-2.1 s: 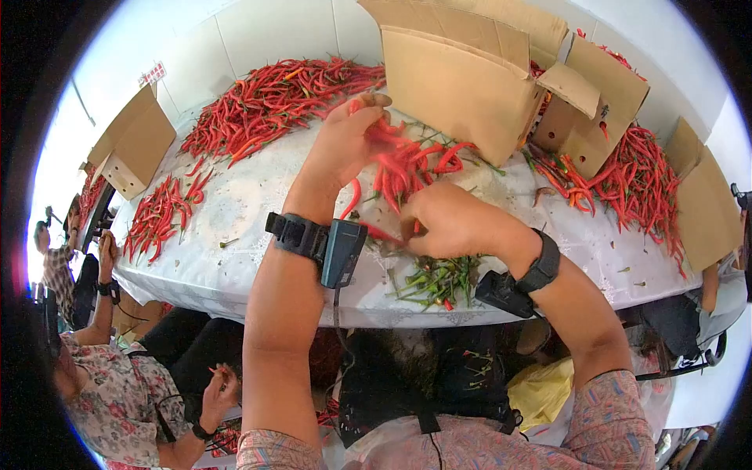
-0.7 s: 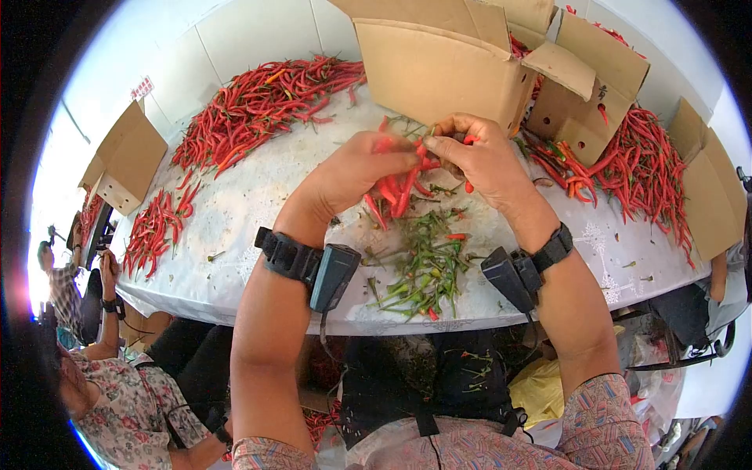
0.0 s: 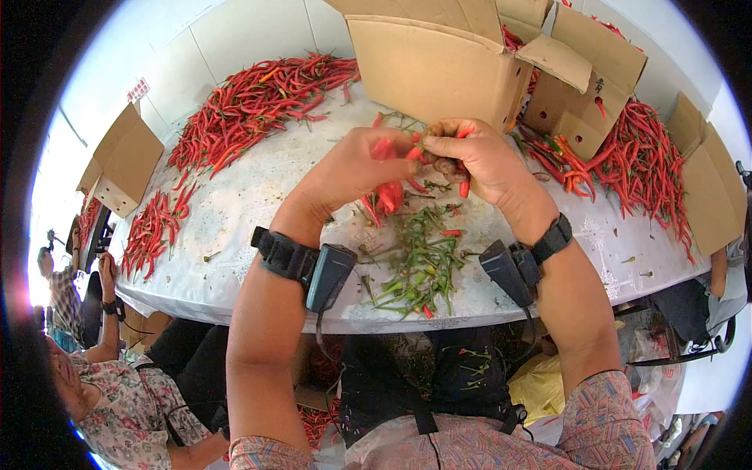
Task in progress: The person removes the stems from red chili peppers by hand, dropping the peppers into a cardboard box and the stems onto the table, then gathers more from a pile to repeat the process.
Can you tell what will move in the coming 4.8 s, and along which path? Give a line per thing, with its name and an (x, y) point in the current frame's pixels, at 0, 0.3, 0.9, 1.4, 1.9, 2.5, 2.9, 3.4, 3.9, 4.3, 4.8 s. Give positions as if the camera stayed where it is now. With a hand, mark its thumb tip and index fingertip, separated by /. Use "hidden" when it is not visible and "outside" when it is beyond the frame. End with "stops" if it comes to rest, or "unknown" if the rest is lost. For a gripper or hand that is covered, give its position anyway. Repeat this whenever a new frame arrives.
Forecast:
bunch of red chili peppers: (385, 157) (378, 159) (360, 154) (367, 153) (370, 152) (382, 156) (387, 156) (390, 160) (376, 155) (382, 154) (385, 154)
left hand: (416, 166)/(417, 160) (410, 160)/(413, 156) (359, 135)/(358, 137) (380, 149)/(388, 144) (398, 142)/(404, 136) (411, 154)/(412, 158) (416, 163)/(417, 156) (419, 176)/(420, 165) (395, 157)/(398, 150) (399, 160)/(402, 152) (406, 162)/(413, 151)
right hand: (426, 137)/(421, 147) (441, 126)/(432, 141) (440, 166)/(423, 140) (455, 165)/(455, 153) (426, 166)/(428, 161) (422, 144)/(423, 143) (426, 138)/(426, 142) (432, 142)/(427, 148) (439, 195)/(448, 181) (447, 195)/(450, 186) (429, 160)/(434, 170)

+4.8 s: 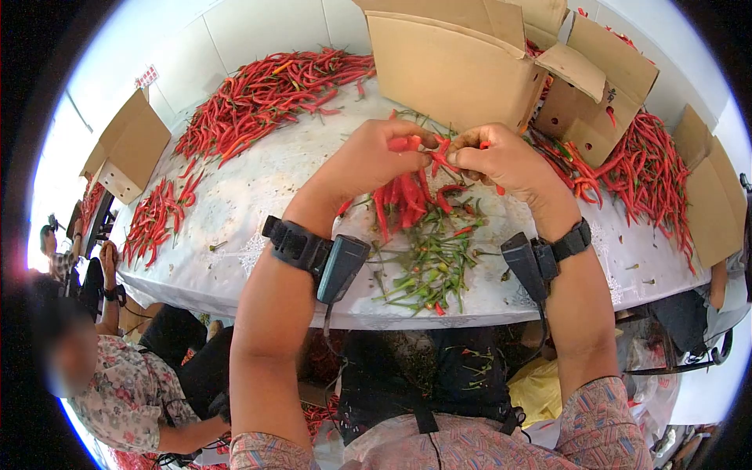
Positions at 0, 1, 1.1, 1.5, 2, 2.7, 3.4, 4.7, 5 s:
single red chili pepper: (491, 168) (486, 146) (486, 146) (490, 163) (499, 169) (492, 153) (488, 146) (473, 157) (471, 162)
left hand: (423, 159)/(430, 149) (428, 154)/(425, 152) (426, 154)/(425, 151) (432, 160)/(434, 156) (419, 151)/(424, 145) (418, 158)/(421, 149) (432, 158)/(434, 159) (419, 169)/(418, 160) (420, 168)/(416, 159)
right hand: (447, 158)/(450, 169) (445, 144)/(446, 144) (447, 143)/(450, 143) (449, 151)/(454, 153) (461, 165)/(464, 173) (453, 156)/(450, 157) (444, 143)/(444, 141) (452, 158)/(445, 147) (445, 161)/(441, 150)

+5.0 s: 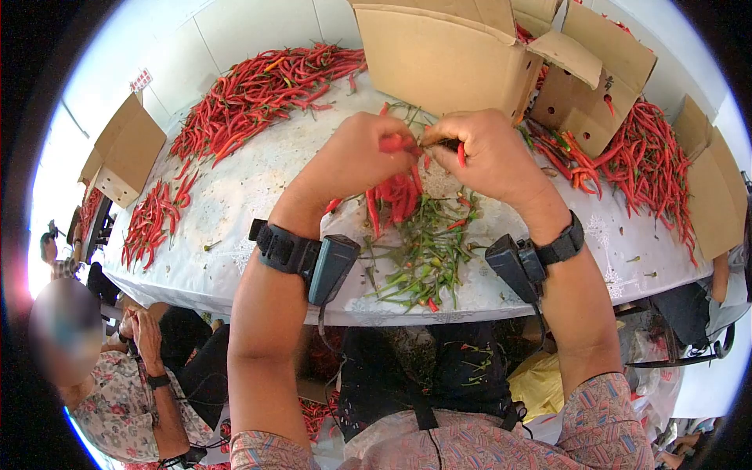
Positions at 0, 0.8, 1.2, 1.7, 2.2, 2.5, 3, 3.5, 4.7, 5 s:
bunch of red chili peppers: (395, 153) (393, 148) (355, 124) (362, 122) (378, 131) (386, 135) (396, 149) (404, 157) (397, 147) (397, 147)
single red chili pepper: (462, 153) (474, 157) (472, 155) (469, 153) (467, 151) (461, 151) (471, 145) (475, 157) (477, 149) (479, 151)
left hand: (409, 160)/(405, 152) (407, 153)/(407, 139) (368, 105)/(371, 102) (374, 116)/(381, 114) (405, 123)/(409, 123) (403, 129)/(407, 128) (412, 163)/(419, 154) (416, 170)/(419, 160) (428, 140)/(428, 129) (425, 140)/(428, 127)
right hand: (435, 152)/(431, 141) (438, 137)/(430, 143) (454, 131)/(455, 123) (431, 144)/(451, 147) (421, 133)/(421, 134) (416, 149)/(421, 147) (427, 136)/(429, 136) (430, 141)/(430, 147) (445, 102)/(432, 108) (442, 107)/(443, 116)

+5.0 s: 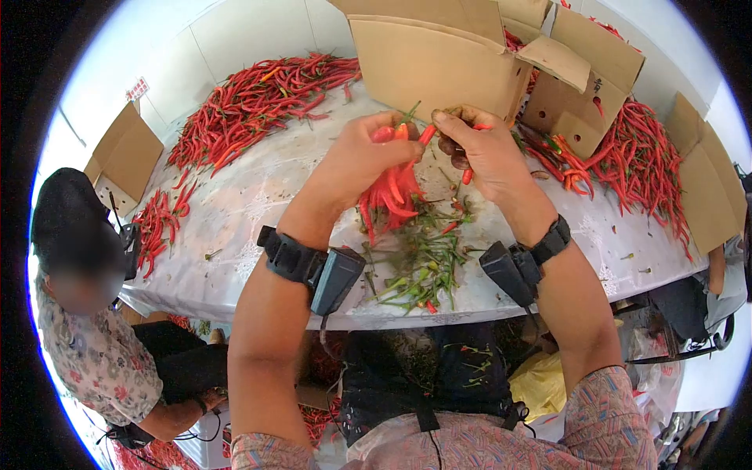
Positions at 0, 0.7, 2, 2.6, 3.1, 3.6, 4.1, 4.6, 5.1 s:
bunch of red chili peppers: (394, 155) (394, 157) outside hidden hidden hidden hidden hidden hidden
single red chili pepper: (472, 157) (467, 160) hidden hidden (462, 182) (465, 162) (467, 164) (468, 167) (460, 160)
bunch of red chili peppers: hidden hidden hidden (391, 154) (394, 113) (387, 137) (389, 138) (393, 146) (387, 146)
left hand: (421, 148)/(423, 135) (418, 165)/(419, 142) outside (385, 173)/(388, 158) (386, 111)/(389, 104) (415, 144)/(416, 141) (417, 143)/(422, 143) (424, 160)/(427, 156) (434, 161)/(431, 152)
right hand: (436, 115)/(437, 125) (437, 117)/(436, 133) (433, 141)/(437, 152) (418, 157)/(419, 165) (431, 132)/(418, 142) (436, 125)/(434, 125) (432, 126)/(430, 128) (437, 129)/(435, 138) (457, 102)/(435, 107)

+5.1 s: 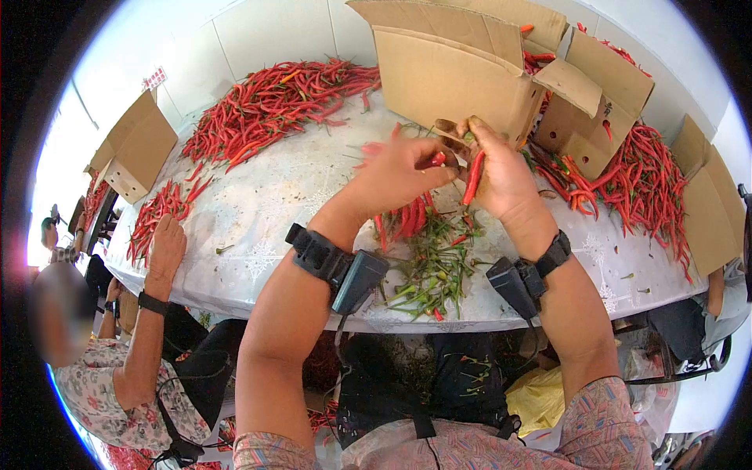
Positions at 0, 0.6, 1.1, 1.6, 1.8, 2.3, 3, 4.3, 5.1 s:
bunch of red chili peppers: (407, 157) (381, 158) (375, 163) (387, 161) (400, 158) (405, 150) (409, 147) (387, 137) (401, 152)
left hand: (450, 176)/(448, 166) (373, 155)/(366, 161) (369, 199)/(347, 192) (394, 185)/(397, 178) (406, 181)/(410, 177) (420, 152)/(423, 164) (438, 156)/(439, 148) (402, 142)/(411, 132) (423, 170)/(422, 168)
right hand: (475, 121)/(454, 124) (449, 138)/(444, 153) (414, 200)/(430, 206) (425, 177)/(426, 179) (428, 169)/(429, 169) (438, 153)/(438, 154) (446, 141)/(449, 145) (427, 183)/(441, 191) (435, 177)/(435, 175)

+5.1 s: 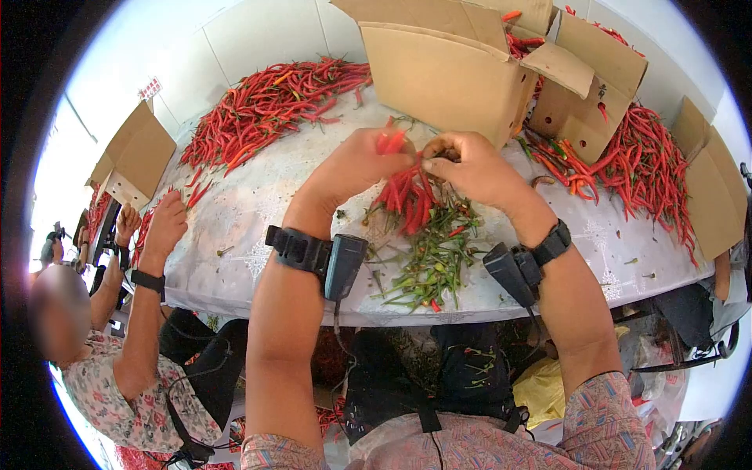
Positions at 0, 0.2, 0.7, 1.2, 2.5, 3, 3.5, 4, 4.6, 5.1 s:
bunch of red chili peppers: (390, 145) (392, 147) (394, 147) (381, 148) (401, 148) (400, 144) (398, 147) (405, 164) (376, 142) (374, 142)
left hand: (413, 161)/(412, 160) (417, 160)/(419, 154) (417, 159)/(410, 170) (400, 135)/(402, 149) (420, 162)/(414, 156) (422, 158)/(419, 159) (418, 159)/(423, 150) (421, 176)/(420, 170) (398, 140)/(399, 136) (395, 134)/(396, 137)
right hand: (426, 168)/(427, 165) (431, 155)/(433, 154) (432, 153)/(437, 150) (436, 153)/(451, 158) (438, 143)/(441, 143) (437, 139)/(438, 142) (436, 137)/(438, 138) (438, 148)/(441, 155) (430, 167)/(451, 178) (441, 196)/(442, 184)

